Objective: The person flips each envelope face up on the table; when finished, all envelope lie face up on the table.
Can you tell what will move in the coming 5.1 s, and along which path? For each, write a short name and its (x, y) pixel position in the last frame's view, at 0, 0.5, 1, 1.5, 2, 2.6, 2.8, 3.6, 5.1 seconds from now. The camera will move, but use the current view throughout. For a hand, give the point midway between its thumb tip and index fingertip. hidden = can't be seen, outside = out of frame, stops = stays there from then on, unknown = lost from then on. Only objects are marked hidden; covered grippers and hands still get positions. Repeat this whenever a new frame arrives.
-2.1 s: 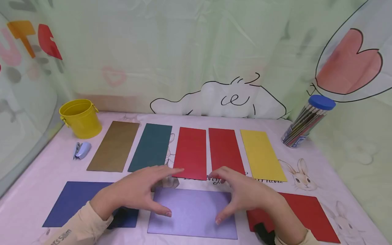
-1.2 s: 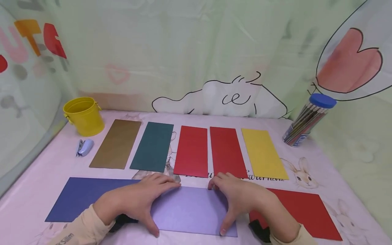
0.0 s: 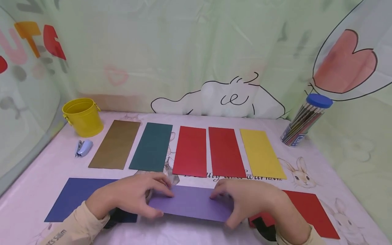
lavender envelope: (192, 203) (198, 188) (197, 191) (198, 201) (198, 203) stops
navy blue envelope: (96, 199) (96, 199) (96, 199) (96, 199) (96, 199) (96, 199) (96, 199) (98, 201) (103, 188)
left hand: (178, 204) (178, 175) (180, 180) (181, 193) (180, 195) (156, 188) (126, 189) (86, 202) (79, 172)
right hand: (226, 212) (233, 184) (233, 183) (232, 195) (232, 197) (221, 208) (200, 206) (143, 209) (151, 175)

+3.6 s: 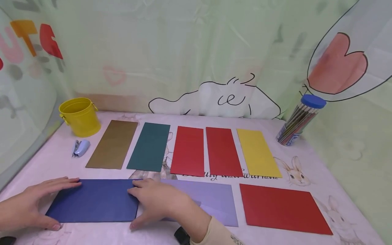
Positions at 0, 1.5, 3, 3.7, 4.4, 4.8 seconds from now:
navy blue envelope: (96, 200) (101, 187) (109, 194) stops
left hand: (84, 202) (76, 172) (95, 192) (124, 179) (208, 176) (252, 193)
right hand: (141, 208) (149, 175) (151, 197) (157, 198) (234, 190) (279, 199)

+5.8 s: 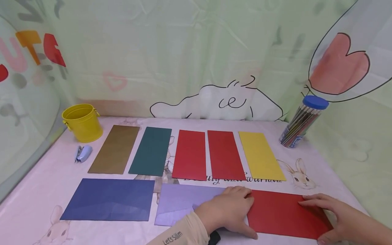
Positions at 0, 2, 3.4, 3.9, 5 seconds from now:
left hand: (265, 217) (261, 205) (260, 208) (252, 187) (117, 157)
right hand: (313, 219) (320, 204) (317, 206) (293, 193) (160, 164)

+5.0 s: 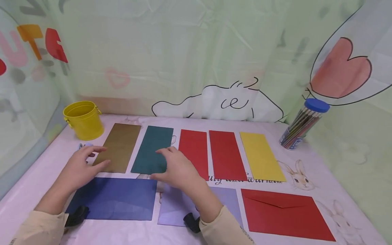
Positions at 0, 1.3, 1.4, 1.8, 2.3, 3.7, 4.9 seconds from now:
golden brown envelope: (118, 148) (120, 147) (120, 148) (122, 138) (114, 139) (120, 148) (118, 148)
left hand: (119, 156) (120, 167) (120, 167) (117, 159) (110, 149) (120, 161) (167, 165)
right hand: (163, 164) (137, 173) (136, 173) (138, 162) (132, 171) (134, 172) (173, 165)

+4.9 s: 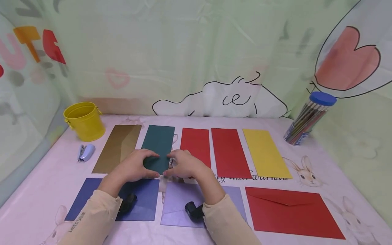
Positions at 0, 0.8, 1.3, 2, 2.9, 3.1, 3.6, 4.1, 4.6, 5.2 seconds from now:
dark green envelope: (156, 149) (155, 131) (160, 143) (158, 150) stops
red envelope: (196, 150) (196, 150) (196, 150) (196, 150) (196, 150) (196, 150) (196, 150) (195, 154) (195, 153) (197, 134)
left hand: (169, 165) (167, 142) (160, 152) (159, 163) (160, 164) (164, 160) (191, 160) (205, 174) (205, 174) (207, 150)
right hand: (175, 165) (175, 153) (174, 156) (176, 166) (175, 167) (175, 164) (205, 159) (216, 170) (217, 171) (217, 155)

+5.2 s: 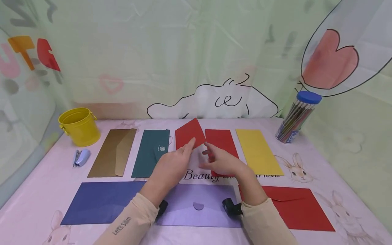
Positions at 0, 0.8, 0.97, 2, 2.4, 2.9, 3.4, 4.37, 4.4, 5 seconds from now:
red envelope: (190, 135) (187, 145) (189, 148) (187, 153) stops
left hand: (200, 150) (192, 156) (193, 160) (191, 168) (191, 170) (191, 169) (206, 162) (228, 173) (228, 172) (228, 167)
right hand: (210, 154) (205, 162) (206, 164) (207, 168) (207, 168) (207, 167) (235, 160) (243, 168) (243, 168) (246, 151)

